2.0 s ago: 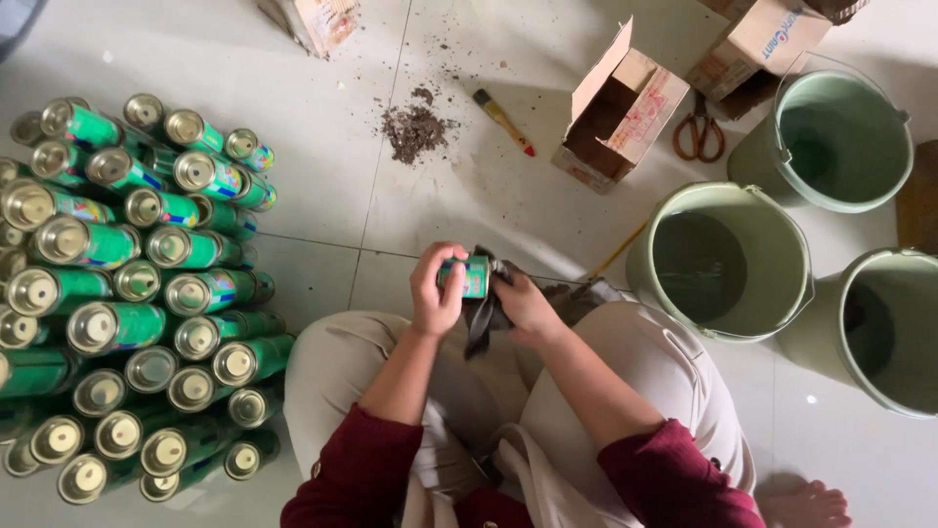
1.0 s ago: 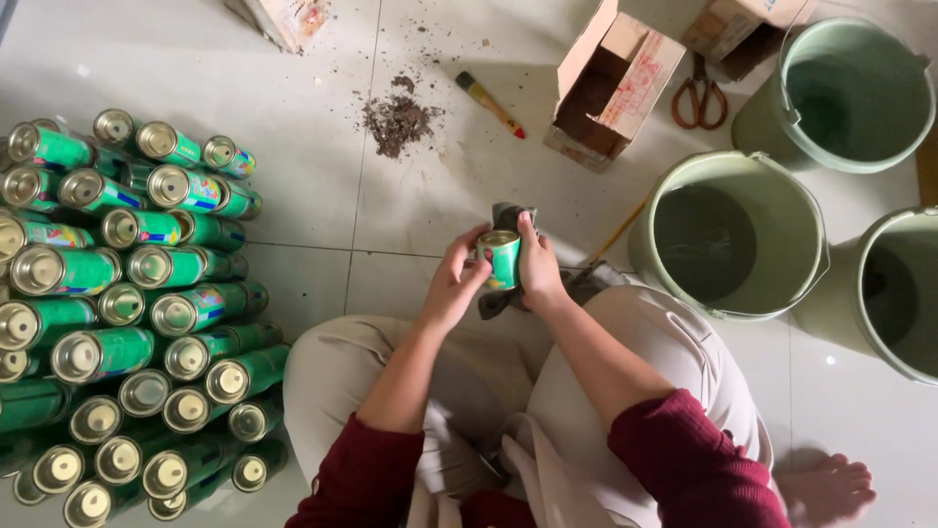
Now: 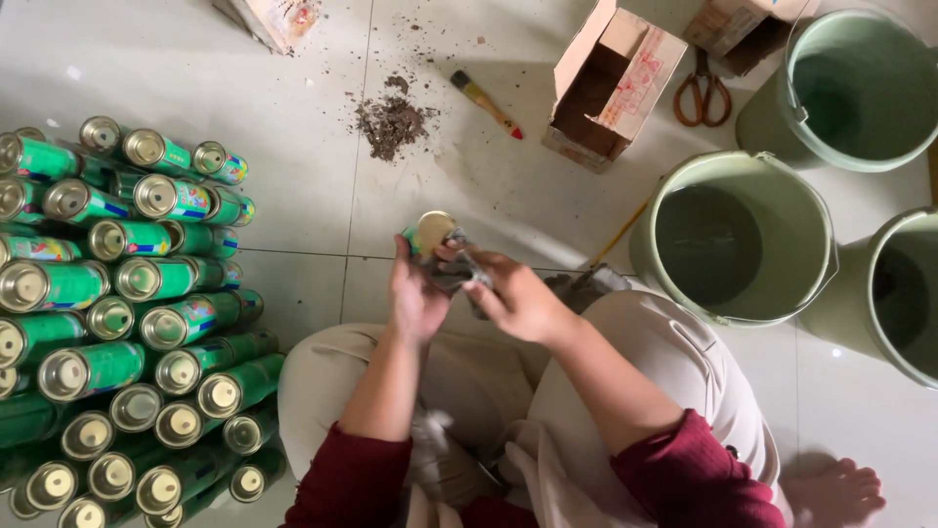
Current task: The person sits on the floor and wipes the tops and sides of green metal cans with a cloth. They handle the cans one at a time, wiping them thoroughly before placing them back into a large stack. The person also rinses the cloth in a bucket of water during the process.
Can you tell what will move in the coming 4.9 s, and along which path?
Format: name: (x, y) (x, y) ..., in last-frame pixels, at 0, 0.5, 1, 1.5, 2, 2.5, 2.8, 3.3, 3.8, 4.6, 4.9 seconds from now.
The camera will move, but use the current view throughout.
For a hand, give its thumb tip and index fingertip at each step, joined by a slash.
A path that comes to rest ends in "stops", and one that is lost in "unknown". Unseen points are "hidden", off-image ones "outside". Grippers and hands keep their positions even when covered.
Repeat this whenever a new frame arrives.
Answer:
green metal can with gold lid: (429, 239) (429, 232) (409, 221) (418, 238) (430, 242) (467, 248) (453, 259) (455, 260) (437, 247) (436, 249) (463, 282)
dark charcoal cloth: (459, 265) (492, 233) (444, 248) (475, 316) stops
light grey-brown cloth: (589, 285) (589, 285) (589, 285) (589, 285) (505, 234) (489, 240) (460, 254) (467, 280) (440, 224) (511, 216) (460, 237)
left hand: (399, 229)/(441, 232) (390, 237)/(435, 220) (376, 230)/(433, 219) (378, 238)/(423, 212) (391, 233)/(440, 228) (440, 229)/(467, 231) (458, 233)/(491, 232) (442, 239)/(481, 238) (427, 239)/(464, 222) (423, 240)/(434, 220) (458, 300)/(457, 232)
right hand: (461, 291)/(461, 277) (465, 268)/(481, 237) (455, 285)/(433, 245) (526, 298)/(518, 261) (519, 247)/(519, 233) (521, 280)/(516, 224) (452, 244)/(475, 171) (459, 234)/(461, 236) (452, 279)/(453, 212) (556, 208)/(528, 199) (460, 244)/(458, 260)

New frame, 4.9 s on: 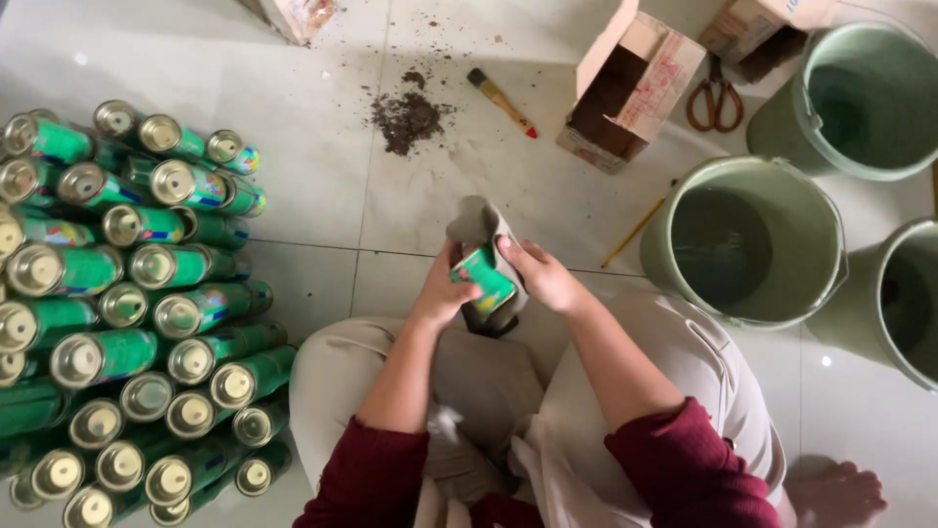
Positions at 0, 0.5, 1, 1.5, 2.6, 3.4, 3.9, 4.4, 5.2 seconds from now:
green metal can with gold lid: (482, 280) (510, 245) (505, 258) (494, 286) outside outside (48, 514) hidden hidden
light grey-brown cloth: (484, 235) (540, 223) (536, 236) (532, 255) outside outside outside (546, 345) (732, 244)
left hand: (478, 298)/(475, 230) (474, 240)/(493, 244) (480, 256)/(508, 265) (512, 316)/(489, 282) outside outside (114, 484)/outside (527, 401)/(521, 370) (692, 266)/(683, 263)
right hand: (485, 242)/(478, 259) (545, 207)/(542, 238) (524, 243)/(531, 250) (524, 261)/(532, 249) outside (265, 525)/outside (264, 508)/outside (602, 334)/(528, 320) (723, 259)/(733, 255)

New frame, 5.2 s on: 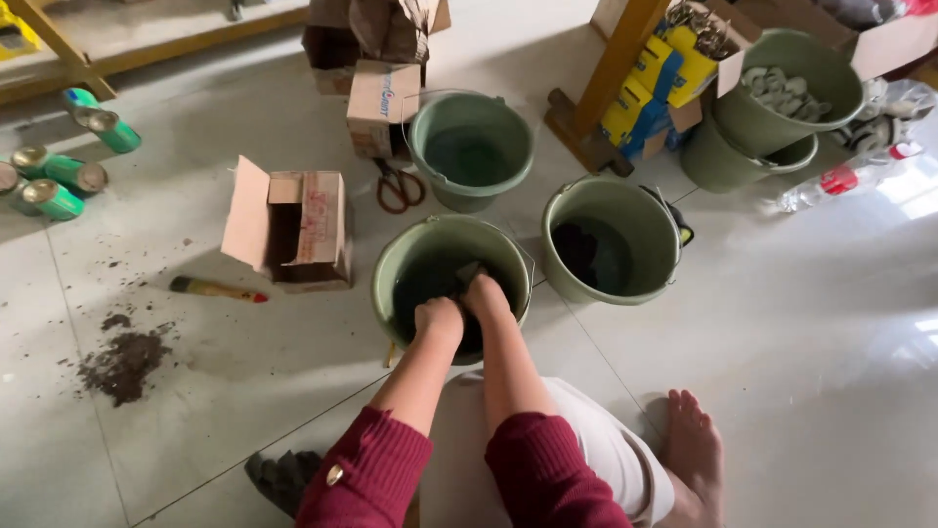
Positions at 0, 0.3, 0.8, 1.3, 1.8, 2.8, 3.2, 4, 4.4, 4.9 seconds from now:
light grey-brown cloth: (465, 282) (455, 319) (455, 294) (466, 294) (456, 292) (445, 292) (454, 285) (460, 304) (455, 306) (461, 300)
left hand: (450, 316)/(448, 316) (452, 318)/(447, 321) (435, 295)/(448, 287) (457, 311)/(459, 292) (446, 305)/(443, 301) (446, 327)/(441, 269) (452, 300)/(446, 268) (451, 325)/(453, 272) (445, 305)/(451, 311) (451, 307)/(456, 317)
right hand: (456, 302)/(465, 292) (454, 322)/(463, 315) (454, 281)/(474, 266) (473, 274)/(483, 272) (464, 304)/(449, 280) (445, 302)/(451, 295) (472, 255)/(468, 277) (456, 286)/(455, 296) (448, 278)/(455, 285) (455, 280)/(461, 288)

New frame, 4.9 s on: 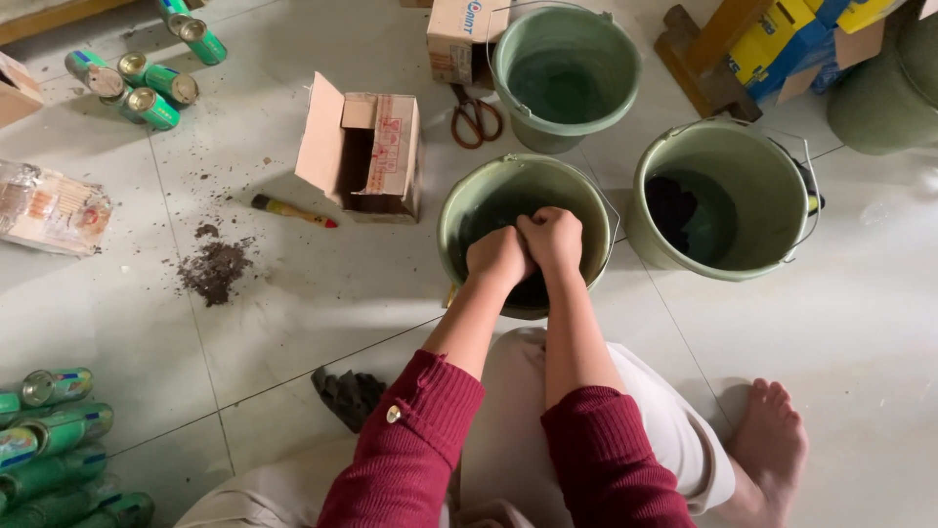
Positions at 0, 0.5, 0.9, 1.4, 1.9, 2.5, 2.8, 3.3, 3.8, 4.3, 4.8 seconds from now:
light grey-brown cloth: (528, 246) (533, 251) (531, 247) (529, 242) (525, 232) (522, 235) (511, 238) (521, 236) (521, 231) (516, 231) (516, 282)
left hand: (518, 253)/(521, 264) (526, 257)/(528, 271) (524, 269)/(534, 278) (537, 276)/(521, 261) (507, 239)/(505, 245) (498, 216)/(504, 223) (482, 237)/(492, 252) (515, 264)/(516, 272) (521, 273)/(509, 260) (515, 267)/(496, 232) (498, 308)/(484, 261)
right hand: (524, 224)/(529, 233) (523, 212)/(526, 232) (520, 213)/(520, 232) (521, 207)/(522, 230) (521, 186)/(516, 208) (525, 209)/(512, 233) (514, 221)/(511, 249) (525, 216)/(519, 238) (523, 214)/(513, 232) (511, 209)/(521, 215) (496, 278)/(514, 275)

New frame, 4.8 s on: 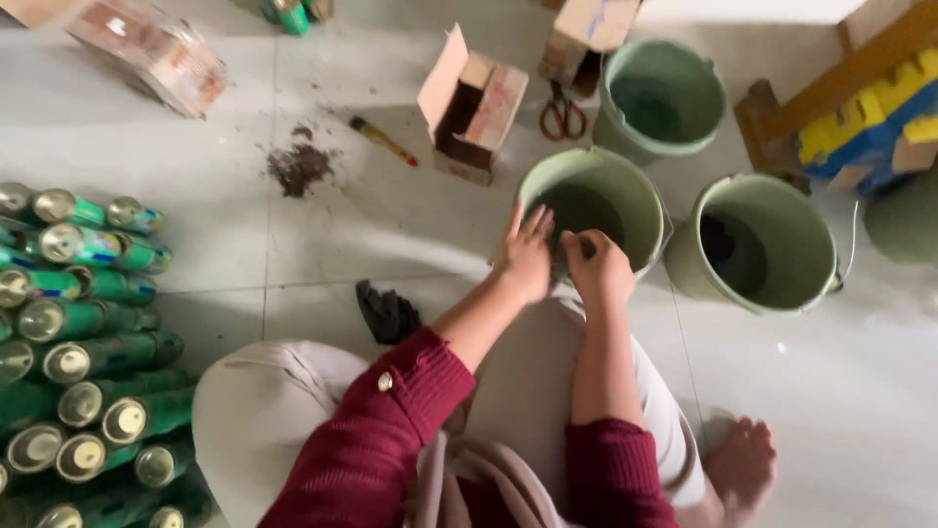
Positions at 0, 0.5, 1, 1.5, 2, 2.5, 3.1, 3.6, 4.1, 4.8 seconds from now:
dark charcoal cloth: (387, 312) (387, 312) (403, 303) (582, 198) (558, 254) (591, 197) (592, 223) (586, 237) (598, 235) (605, 228)
light grey-brown cloth: (573, 249) (543, 243) (474, 323) (461, 283) stops
left hand: (555, 264)/(554, 222) (443, 261)/(455, 245) (402, 286)/(407, 278) (561, 200)/(571, 180) (553, 248)/(545, 256) (558, 187)/(572, 187) (579, 217)/(582, 213) (566, 229)/(570, 244) (592, 235)/(589, 249) (604, 257)/(595, 263)
right hand: (564, 235)/(577, 240) (526, 246)/(540, 245) (458, 316)/(456, 293) (611, 208)/(607, 194) (572, 260)/(568, 252) (604, 217)/(612, 198) (630, 190)/(597, 211) (587, 206)/(591, 226) (602, 212)/(597, 228) (614, 194)/(603, 218)

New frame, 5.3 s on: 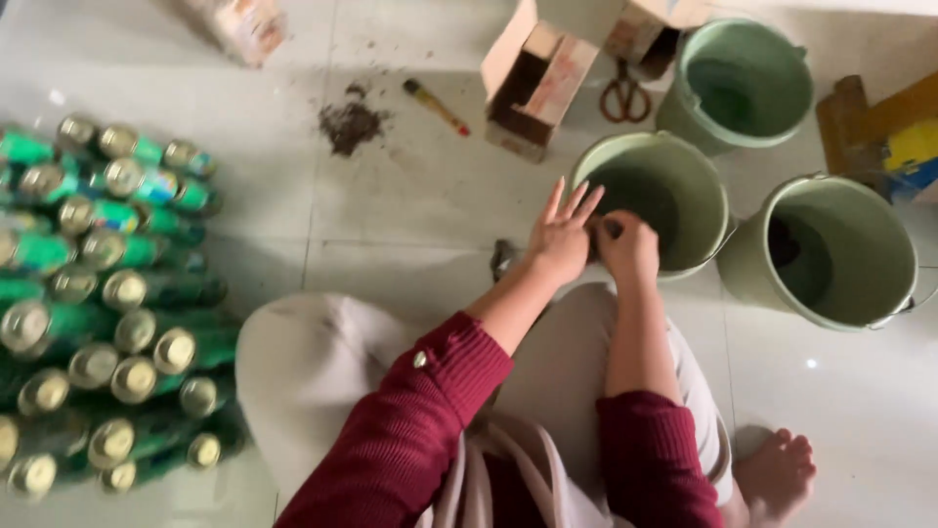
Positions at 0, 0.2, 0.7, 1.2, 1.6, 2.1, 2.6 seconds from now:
dark charcoal cloth: (601, 235) (598, 242) (553, 244) (500, 291) (495, 237) hidden hidden
left hand: (581, 247)/(581, 231) (534, 255)/(560, 216) (495, 276)/(499, 227) (456, 260)/(439, 221) (344, 116)/(338, 102) (286, 60)/(295, 51) (290, 55)/(306, 43)
right hand: (597, 219)/(605, 217) (587, 228)/(598, 226) (551, 227)/(560, 218) (514, 281)/(514, 255) (434, 153)/(421, 145) outside outside

